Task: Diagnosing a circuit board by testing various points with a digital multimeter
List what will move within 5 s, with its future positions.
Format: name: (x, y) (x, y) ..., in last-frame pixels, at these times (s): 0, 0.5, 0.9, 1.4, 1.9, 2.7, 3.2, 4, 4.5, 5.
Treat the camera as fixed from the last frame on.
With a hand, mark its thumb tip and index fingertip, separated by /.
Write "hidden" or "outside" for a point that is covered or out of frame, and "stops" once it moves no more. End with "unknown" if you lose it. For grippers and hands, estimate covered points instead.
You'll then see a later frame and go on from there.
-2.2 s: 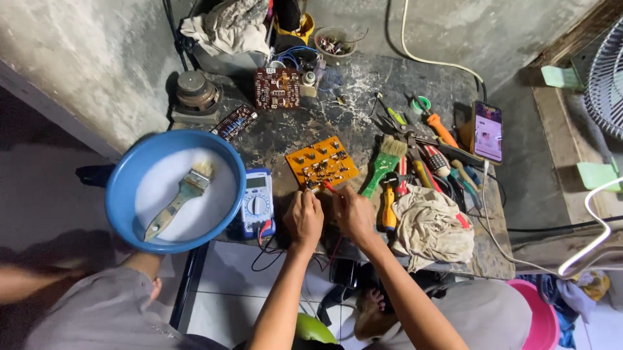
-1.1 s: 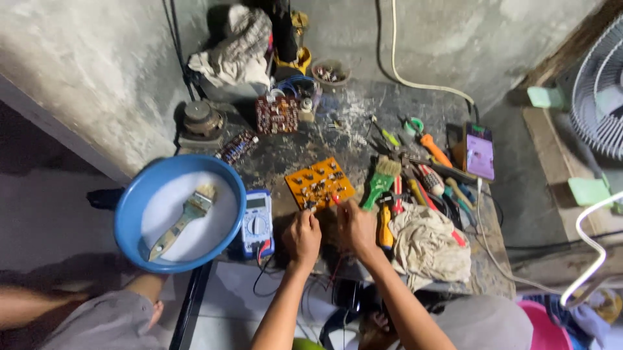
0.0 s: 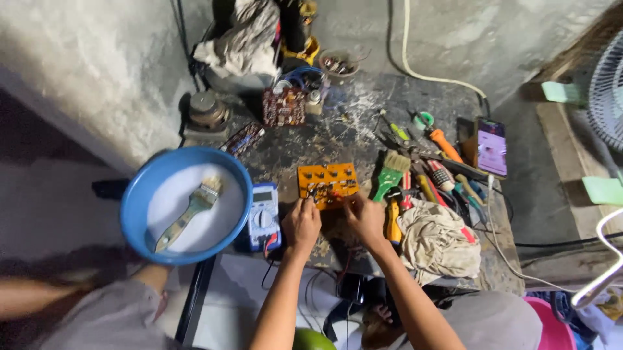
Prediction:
right hand: (347, 206)/(346, 203) (345, 208)/(347, 204) (347, 210)/(352, 210) (351, 210)/(357, 211) (354, 205)/(359, 204) (349, 213)/(354, 214) (348, 209)/(351, 210) (345, 208)/(345, 207) (343, 207)/(345, 207) (349, 203)/(353, 201)

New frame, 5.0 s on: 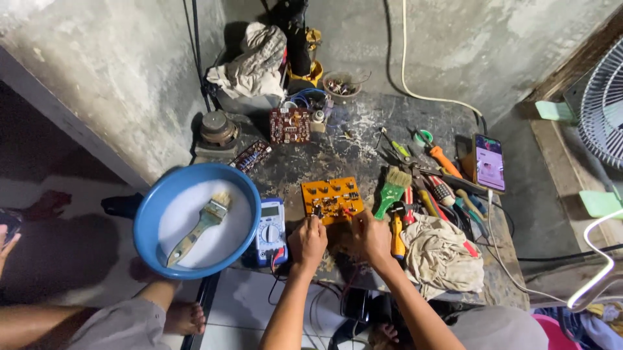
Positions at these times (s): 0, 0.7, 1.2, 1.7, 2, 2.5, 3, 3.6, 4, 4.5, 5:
red multimeter probe: (349, 214) (350, 215) (355, 226) (353, 229) (352, 230) (339, 229) (341, 219) (350, 218) (346, 221) (355, 217) (347, 218)
right hand: (352, 223)/(356, 221) (355, 225)/(360, 224) (361, 237)/(363, 235) (358, 242)/(363, 240) (357, 245)/(360, 243) (343, 239)/(348, 239) (349, 231)/(353, 229) (357, 230)/(360, 229) (356, 231)/(359, 231) (360, 229)/(363, 228) (354, 230)/(356, 229)

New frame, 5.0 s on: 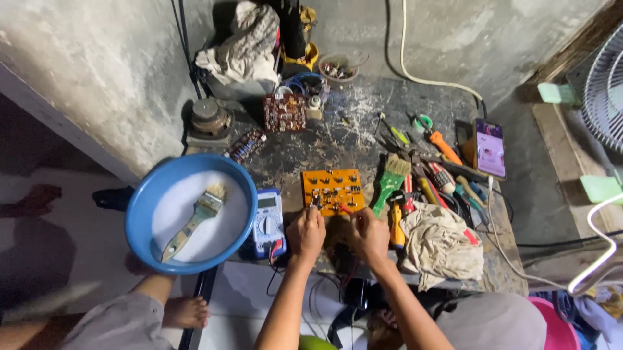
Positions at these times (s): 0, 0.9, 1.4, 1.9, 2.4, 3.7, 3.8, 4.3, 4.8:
red multimeter probe: (346, 209) (329, 206) (328, 209) (331, 215) (336, 207) (340, 202) (340, 205) (339, 203) (346, 202)
left hand: (317, 212)/(316, 212) (317, 208)/(316, 211) (316, 209)/(319, 219) (320, 213)/(318, 215) (316, 213)/(315, 213) (317, 215)/(317, 220) (318, 215)/(318, 219) (320, 217)/(318, 225) (319, 214)/(319, 217)
right hand: (353, 221)/(355, 220) (335, 216)/(341, 217) (331, 219)/(339, 221) (335, 223)/(339, 224) (342, 220)/(347, 221) (346, 210)/(345, 211) (346, 212)/(345, 213) (343, 211)/(343, 214) (350, 211)/(348, 211)

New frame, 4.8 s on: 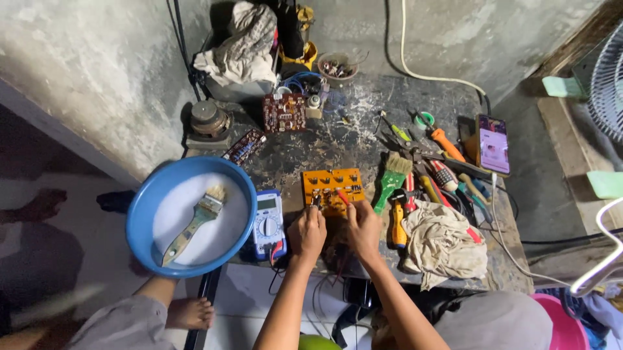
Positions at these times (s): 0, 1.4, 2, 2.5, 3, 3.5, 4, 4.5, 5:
right hand: (347, 207)/(346, 208) (352, 198)/(349, 197) (349, 198)/(347, 196) stops

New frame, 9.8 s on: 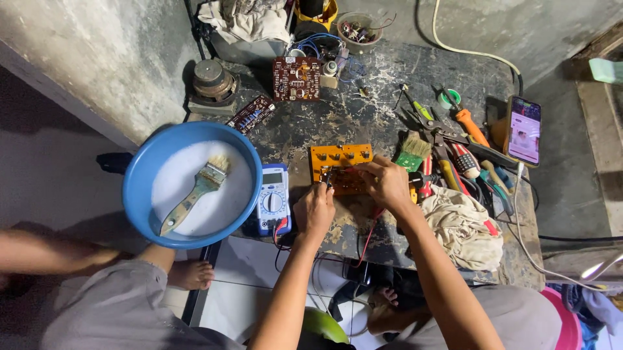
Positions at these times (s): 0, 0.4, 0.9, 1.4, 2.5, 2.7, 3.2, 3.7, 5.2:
red multimeter probe: (354, 170) (356, 170) (359, 177) (352, 188) (348, 192) (349, 198) (347, 197) (343, 192) (342, 195)
black multimeter probe: (325, 179) (326, 179) (324, 178) (326, 177) (322, 196) (322, 200) (329, 202) (322, 195) (322, 197)
left hand: (334, 190)/(329, 187) (334, 190)/(329, 188) (334, 188)/(329, 189) (332, 188)/(329, 186) (327, 207)/(325, 198) (327, 209)/(326, 200) (332, 216)/(331, 204) (327, 207)/(325, 196) (325, 210)/(322, 196)
right hand: (363, 174)/(361, 170) (363, 173)/(359, 172) (362, 184)/(359, 180) (356, 197)/(356, 195) (354, 205)/(358, 205) (352, 209)/(355, 206) (353, 209)/(350, 205) (347, 203)/(347, 199) (343, 201)/(347, 199)

